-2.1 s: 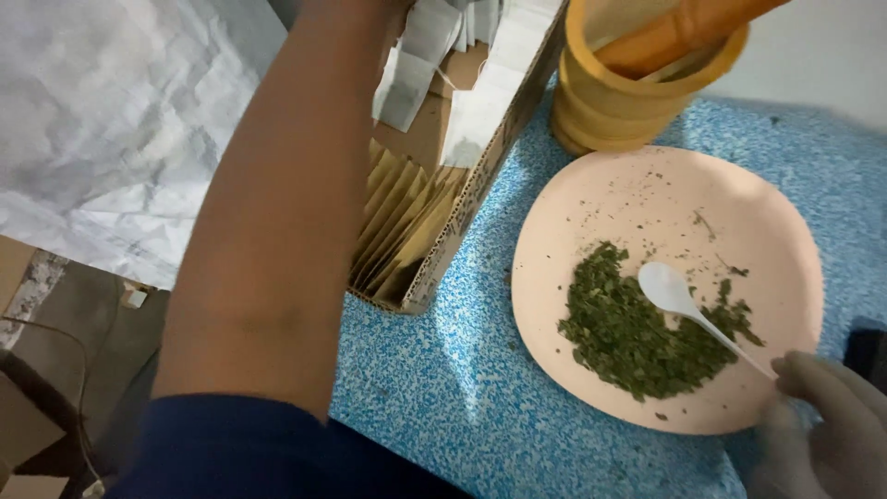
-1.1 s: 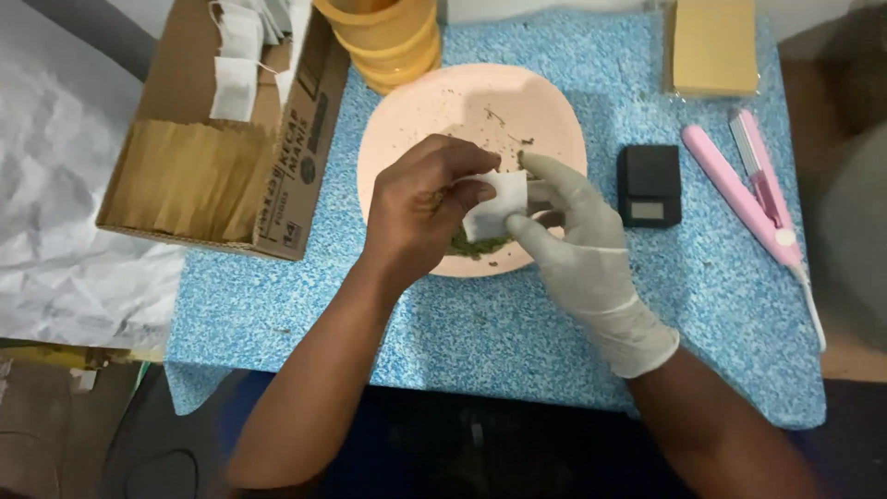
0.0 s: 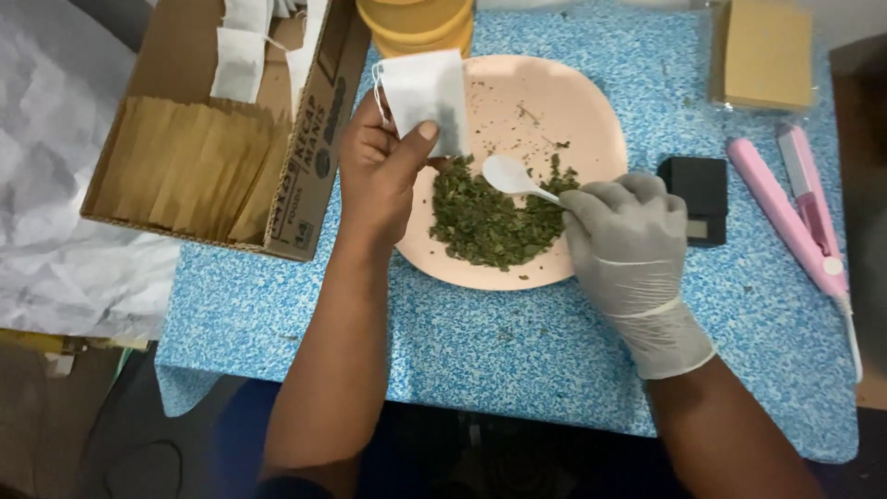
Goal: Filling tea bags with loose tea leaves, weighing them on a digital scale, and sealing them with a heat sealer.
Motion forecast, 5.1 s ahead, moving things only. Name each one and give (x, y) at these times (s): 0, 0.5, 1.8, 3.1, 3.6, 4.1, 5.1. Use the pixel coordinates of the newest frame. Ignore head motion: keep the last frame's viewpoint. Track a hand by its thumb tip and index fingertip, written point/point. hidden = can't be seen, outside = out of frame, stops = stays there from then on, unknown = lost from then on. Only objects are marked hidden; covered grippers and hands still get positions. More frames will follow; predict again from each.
white plastic spoon: (528, 186) (519, 203) (540, 239) (599, 148) (588, 158) (576, 175) (577, 176)
white drawstring tea bag: (425, 104) (420, 105) (430, 107) (501, 172) (505, 174) (516, 185) (523, 160)
left hand: (434, 125)/(428, 91) (426, 123)/(419, 95) (444, 126)/(431, 103) (488, 161)/(477, 160) (486, 159)/(483, 165) (500, 168)/(511, 145) (495, 170)/(492, 133)
right hand: (569, 207)/(567, 196) (576, 215)/(566, 202) (600, 238)/(578, 233) (688, 163)/(667, 155) (678, 167)/(659, 161) (661, 183)/(634, 169) (639, 184)/(622, 172)

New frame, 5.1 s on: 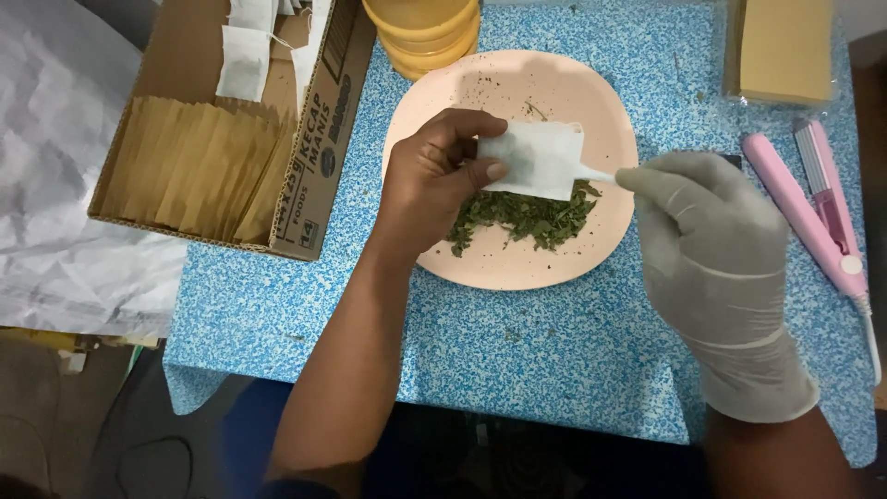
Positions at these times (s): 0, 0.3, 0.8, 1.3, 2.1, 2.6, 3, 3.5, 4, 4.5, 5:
white plastic spoon: (586, 173) (584, 169) (581, 170) (578, 178) (577, 173) (574, 174) (570, 176) (570, 165) (580, 156) (590, 144) (569, 159)
white drawstring tea bag: (531, 158) (527, 152) (525, 157) (524, 166) (524, 157) (519, 158) (518, 156) (509, 145) (493, 131) (469, 108) (449, 94)
left hand: (502, 168)/(499, 130) (500, 164)/(495, 128) (495, 162)/(493, 123) (493, 166)/(494, 121) (497, 166)/(492, 114) (491, 160)/(490, 111) (493, 159)/(488, 107) (487, 155)/(478, 102) (473, 145)/(457, 89) (443, 125)/(429, 77) (441, 120)/(421, 70)
right hand: (650, 181)/(633, 169) (644, 180)/(624, 173) (646, 178)/(621, 173) (639, 187)/(613, 177) (635, 183)/(613, 173) (630, 185)/(611, 175) (624, 187)/(605, 173) (633, 186)/(618, 167) (638, 178)/(626, 162) (659, 173)/(647, 156) (642, 167)/(624, 165)

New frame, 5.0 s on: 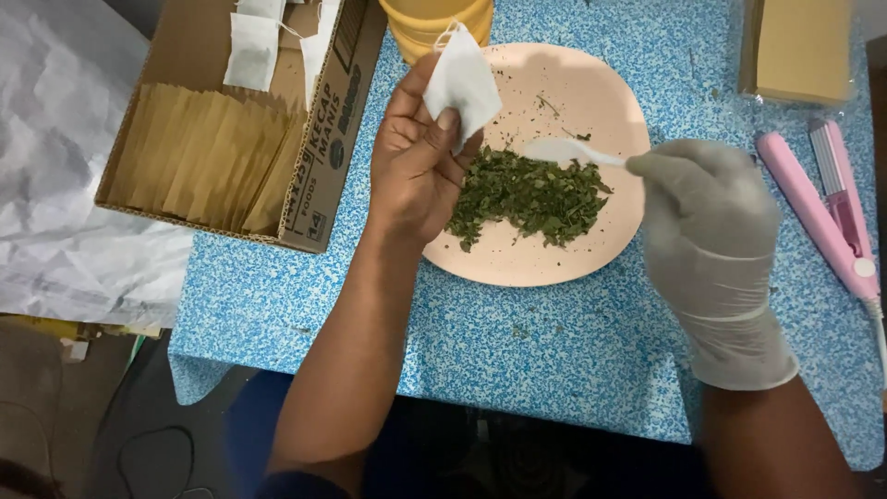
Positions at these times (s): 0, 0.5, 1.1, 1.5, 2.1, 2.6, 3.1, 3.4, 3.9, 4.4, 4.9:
white plastic spoon: (582, 154) (622, 115) (617, 119) (616, 120) (599, 152) (610, 146) (606, 154) (595, 162) (602, 155) (608, 142) (598, 153)
white drawstring tea bag: (462, 86) (501, 117) (523, 138) (523, 140) (536, 151) (542, 134) (542, 140) (540, 149) (542, 145) (548, 131) (539, 136)
left hand: (453, 112)/(434, 60) (480, 119)/(481, 111) (502, 134)/(506, 138) (499, 133)/(503, 142) (508, 137)/(527, 138) (501, 144)/(507, 92) (503, 142)/(515, 113) (508, 148)/(515, 113) (508, 148)/(515, 111) (515, 159)/(516, 116) (511, 154)/(511, 109)
right hand: (657, 163)/(638, 161) (703, 142)/(689, 140) (704, 143)/(684, 139) (706, 144)/(684, 141) (678, 164)/(656, 159) (690, 163)/(665, 154) (670, 166)/(650, 161) (663, 171)/(638, 166) (670, 167)/(646, 161) (674, 166)/(649, 151) (661, 165)/(640, 157)

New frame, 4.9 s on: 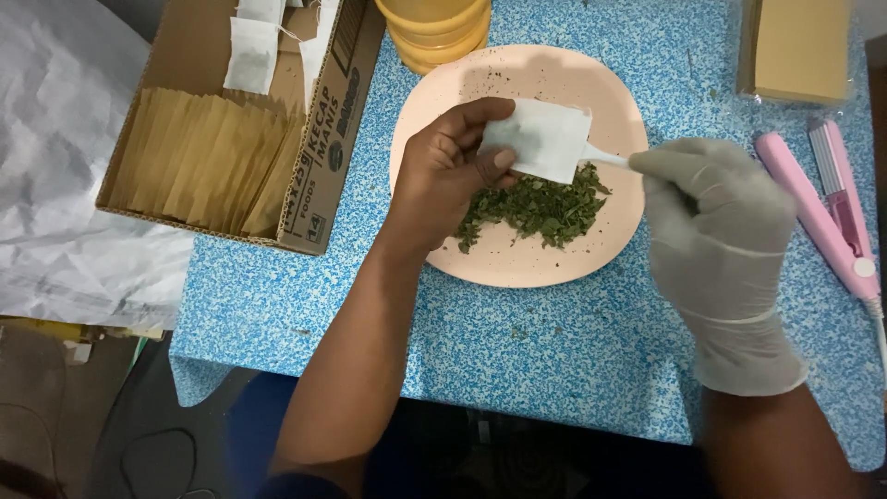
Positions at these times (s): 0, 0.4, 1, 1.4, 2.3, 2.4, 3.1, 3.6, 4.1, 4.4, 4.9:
white plastic spoon: (595, 155) (582, 159) (580, 157) (579, 156) (565, 149) (571, 146) (559, 171) (588, 207) stops
white drawstring tea bag: (536, 139) (521, 138) (517, 134) (516, 134) (449, 90) (455, 94) (480, 124) (573, 151) (561, 158) (549, 156) (539, 145)
left hand: (509, 156)/(508, 112) (501, 153)/(495, 106) (494, 140)/(493, 101) (495, 141)/(491, 103) (428, 103)/(421, 97) (437, 107)/(424, 101) (468, 118)/(484, 125) (551, 161)/(559, 159) (577, 194)/(574, 191) (558, 177)/(561, 163) (536, 149)/(522, 157)
right hand: (658, 167)/(636, 160) (651, 173)/(636, 162) (643, 174)/(631, 162) (641, 176)/(630, 158) (624, 166)/(616, 156) (631, 167)/(620, 156) (575, 194)/(573, 176) (605, 183)/(604, 165) (602, 182)/(601, 169) (611, 175)/(612, 154) (780, 207)/(762, 170)

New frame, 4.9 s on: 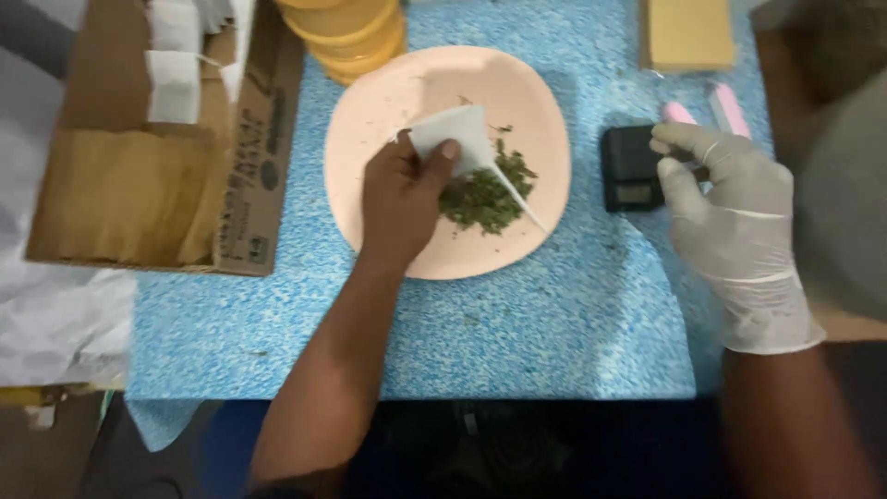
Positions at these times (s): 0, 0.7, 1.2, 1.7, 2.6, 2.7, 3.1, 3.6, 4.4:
white drawstring tea bag: (453, 140) (447, 141) (470, 156) (515, 189) (660, 130) (663, 129) (553, 182) (553, 183) (534, 189)
left hand: (450, 144)/(442, 154) (455, 152)/(450, 160) (475, 166)/(471, 161) (516, 196)/(516, 176) (517, 191)/(519, 178) (519, 191)/(521, 177) (510, 177)/(506, 134) (499, 179)/(497, 169) (513, 193)/(505, 180)
right hand: (671, 168)/(652, 137) (695, 190)/(669, 164) (651, 195)/(651, 172) (550, 222)/(563, 186) (687, 155)/(720, 104) (685, 154)/(722, 103) (596, 208)/(610, 179) (598, 203)/(612, 181) (566, 217)/(588, 183)

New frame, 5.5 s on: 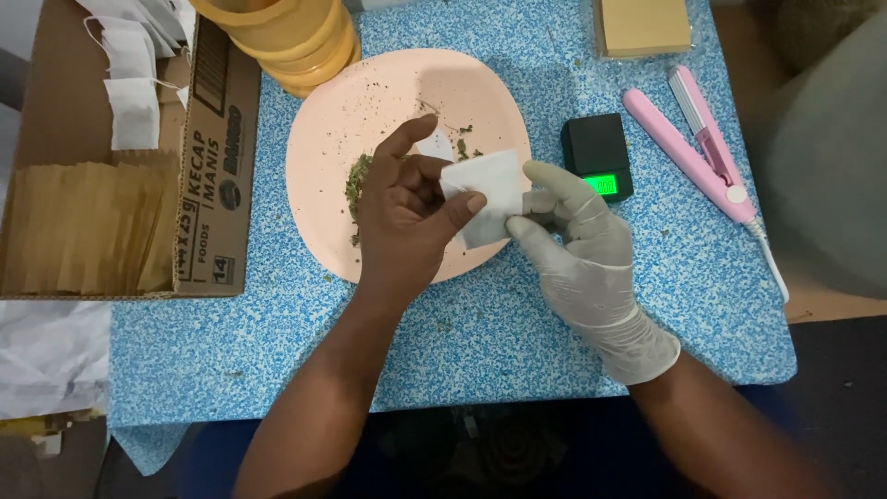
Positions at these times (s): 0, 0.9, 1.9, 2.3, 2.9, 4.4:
white drawstring tea bag: (485, 197) (540, 144) (605, 126) stops
left hand: (476, 197)/(430, 126) (480, 201)/(443, 125) (465, 188)/(435, 121) (455, 182)/(428, 120) stops
right hand: (515, 225)/(534, 169) (566, 186)/(590, 124) (644, 134)/(638, 113) (705, 119)/(699, 99) (713, 114)/(715, 95) (708, 118)/(712, 98)

